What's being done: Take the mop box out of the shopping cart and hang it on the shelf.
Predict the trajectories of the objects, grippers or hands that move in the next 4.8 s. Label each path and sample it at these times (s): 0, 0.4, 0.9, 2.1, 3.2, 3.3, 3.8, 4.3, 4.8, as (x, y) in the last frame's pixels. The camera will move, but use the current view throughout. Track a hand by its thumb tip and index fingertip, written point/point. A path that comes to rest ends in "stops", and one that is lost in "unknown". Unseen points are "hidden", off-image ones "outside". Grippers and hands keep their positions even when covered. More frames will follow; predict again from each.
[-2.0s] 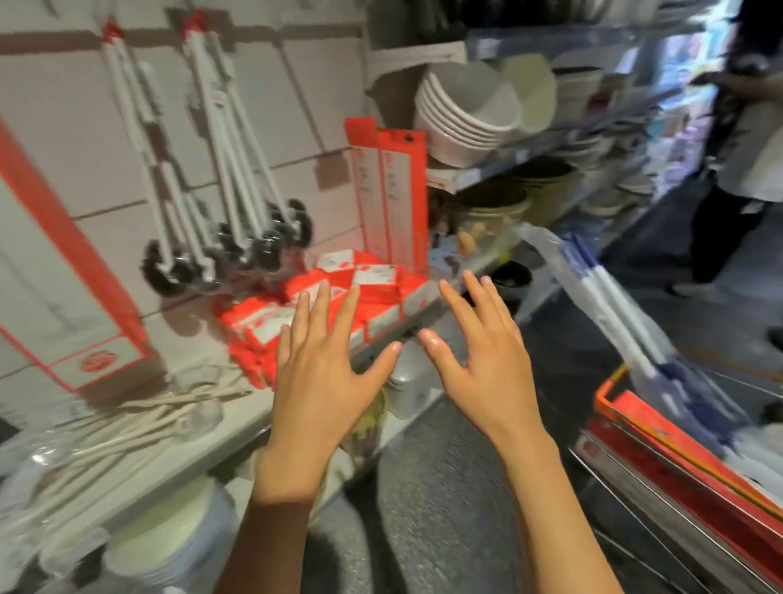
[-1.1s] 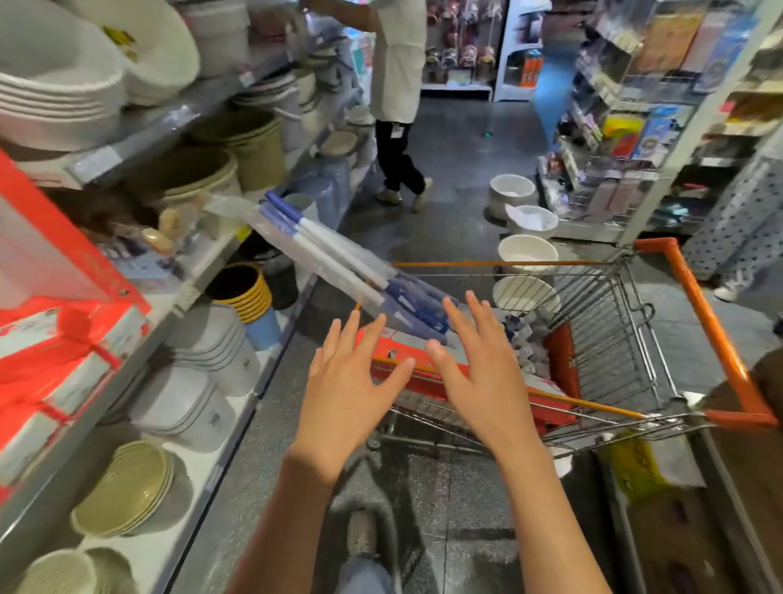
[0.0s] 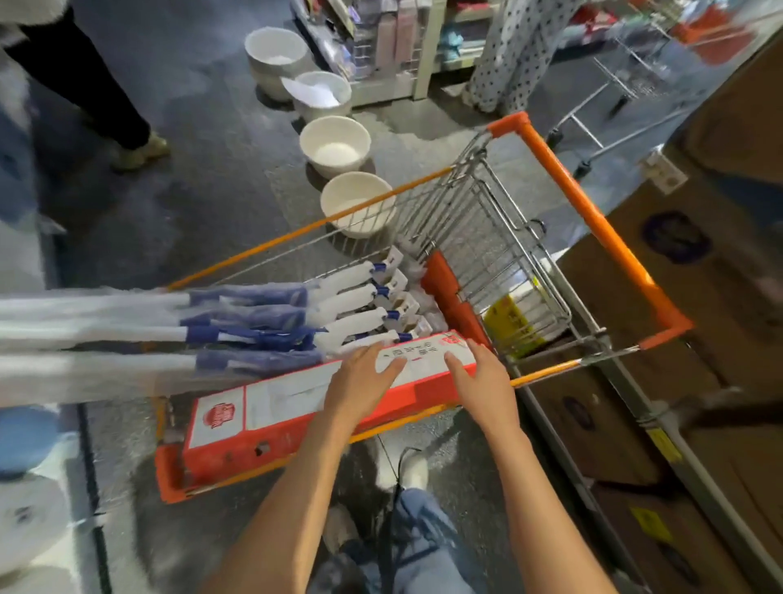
red and white mop box: (316, 407) (319, 407) (312, 416) (359, 389) (310, 328) (307, 316) (197, 285) outside outside
left hand: (401, 355)/(385, 339) (429, 341)/(410, 334) (424, 339)/(402, 342) (448, 325)/(426, 342) (331, 212)/(308, 260) (302, 201)/(290, 250) unknown
right hand: (447, 353)/(466, 339) (458, 330)/(478, 328) (454, 336)/(468, 354) (478, 332)/(484, 306) (402, 269)/(499, 219) (370, 278)/(453, 210) (205, 311)/(272, 203) unknown

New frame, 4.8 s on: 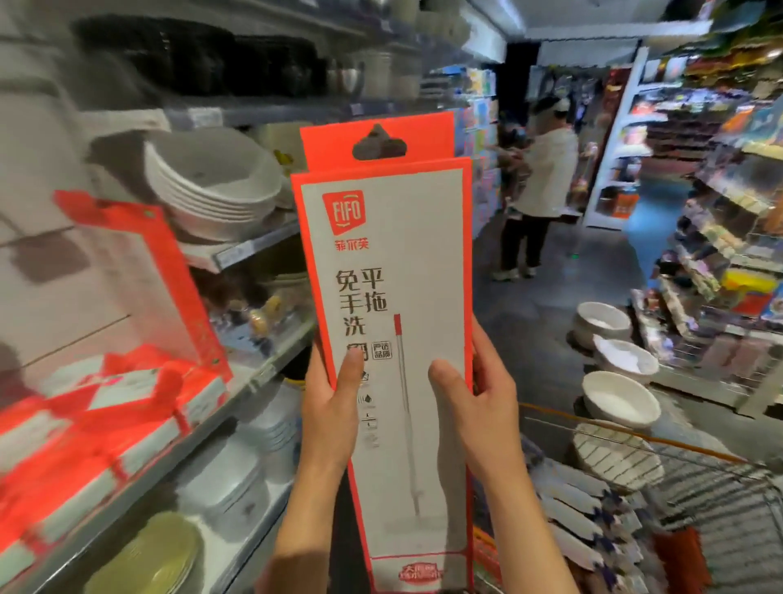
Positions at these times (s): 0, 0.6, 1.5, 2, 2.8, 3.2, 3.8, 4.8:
red and white mop box: (399, 367) outside hidden hidden hidden hidden hidden hidden
left hand: (360, 347)/(353, 326) outside unknown
right hand: (433, 363)/(459, 310) outside/(172, 499) unknown

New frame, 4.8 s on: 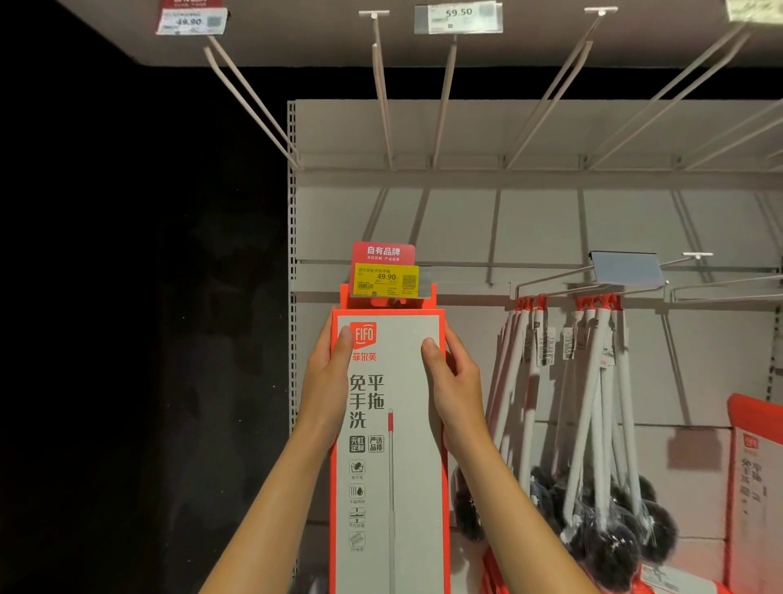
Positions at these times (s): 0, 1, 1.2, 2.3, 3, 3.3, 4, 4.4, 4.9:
red and white mop box: (389, 453) (384, 441) (379, 444) (372, 466) (391, 481) (391, 481) hidden hidden hidden
left hand: (353, 327)/(360, 321) (360, 328)/(361, 324) (359, 332)/(360, 325) (355, 394)/(356, 371) outside/(613, 585) unknown
right hand: (424, 342)/(431, 317) (422, 348)/(430, 326) (417, 355)/(429, 333) (413, 406)/(434, 384) outside unknown

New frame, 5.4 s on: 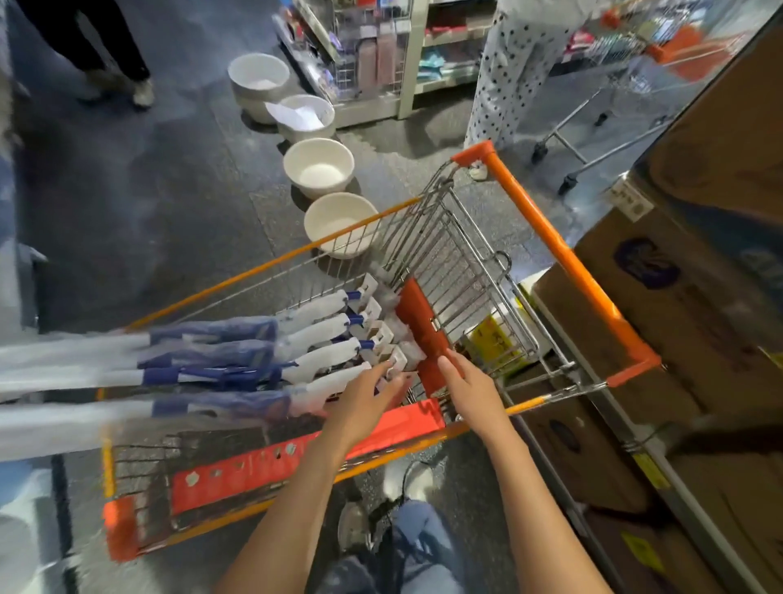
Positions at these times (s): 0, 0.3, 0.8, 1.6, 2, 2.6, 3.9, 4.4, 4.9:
red and white mop box: (297, 457) (297, 457) (297, 457) (314, 439) (324, 422) (339, 400) (211, 417) (91, 403) outside
left hand: (402, 375)/(396, 360) (407, 379)/(403, 369) (419, 384)/(413, 394) (424, 411)/(414, 394) (435, 410)/(424, 370) (407, 378)/(396, 340) (168, 355)/(163, 323) outside unknown
right hand: (440, 356)/(443, 347) (437, 339)/(430, 358) (433, 358)/(430, 378) (436, 368)/(431, 392) (451, 344)/(434, 350) (424, 331)/(425, 320) (252, 354)/(254, 321) (116, 285)/(88, 225) unknown

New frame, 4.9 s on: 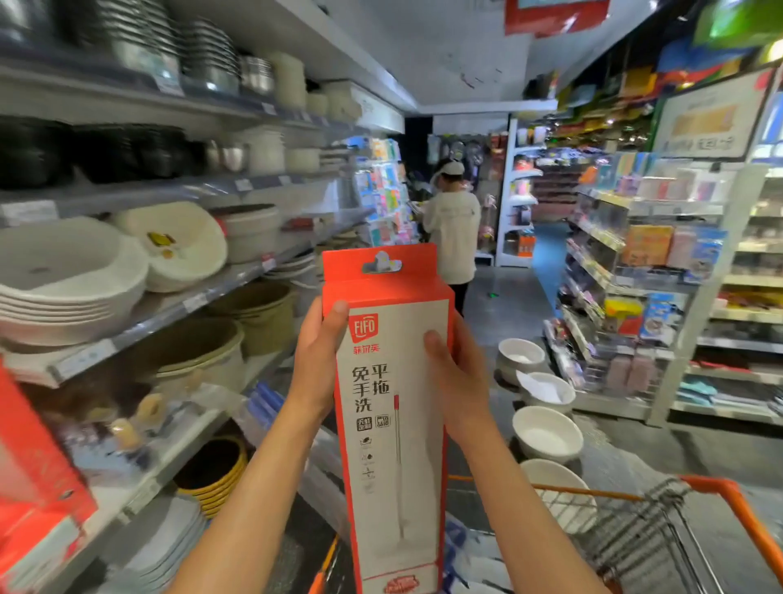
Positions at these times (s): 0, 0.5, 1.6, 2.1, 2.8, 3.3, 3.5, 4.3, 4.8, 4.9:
red and white mop box: (394, 429) (224, 579) hidden hidden hidden hidden hidden hidden hidden hidden
left hand: (350, 306)/(360, 301) (93, 391)/(143, 366) unknown
right hand: (426, 336)/(428, 309) (257, 336)/(277, 280) unknown

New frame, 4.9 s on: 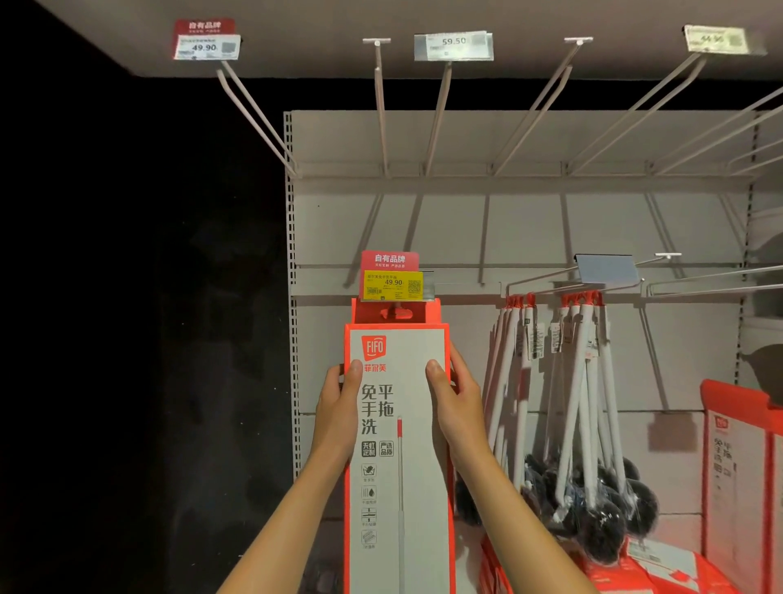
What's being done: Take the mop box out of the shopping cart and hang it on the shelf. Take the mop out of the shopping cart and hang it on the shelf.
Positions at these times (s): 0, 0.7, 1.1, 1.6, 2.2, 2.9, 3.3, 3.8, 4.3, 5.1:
red and white mop box: (399, 456) (393, 471) (383, 475) (374, 486) (462, 559) hidden hidden hidden hidden hidden
left hand: (362, 366)/(366, 372) (365, 373)/(377, 377) (366, 375)/(376, 373) (380, 417)/(363, 385) outside unknown
right hand: (429, 363)/(436, 336) (424, 375)/(439, 352) (425, 390)/(434, 371) (450, 426)/(473, 389) outside unknown

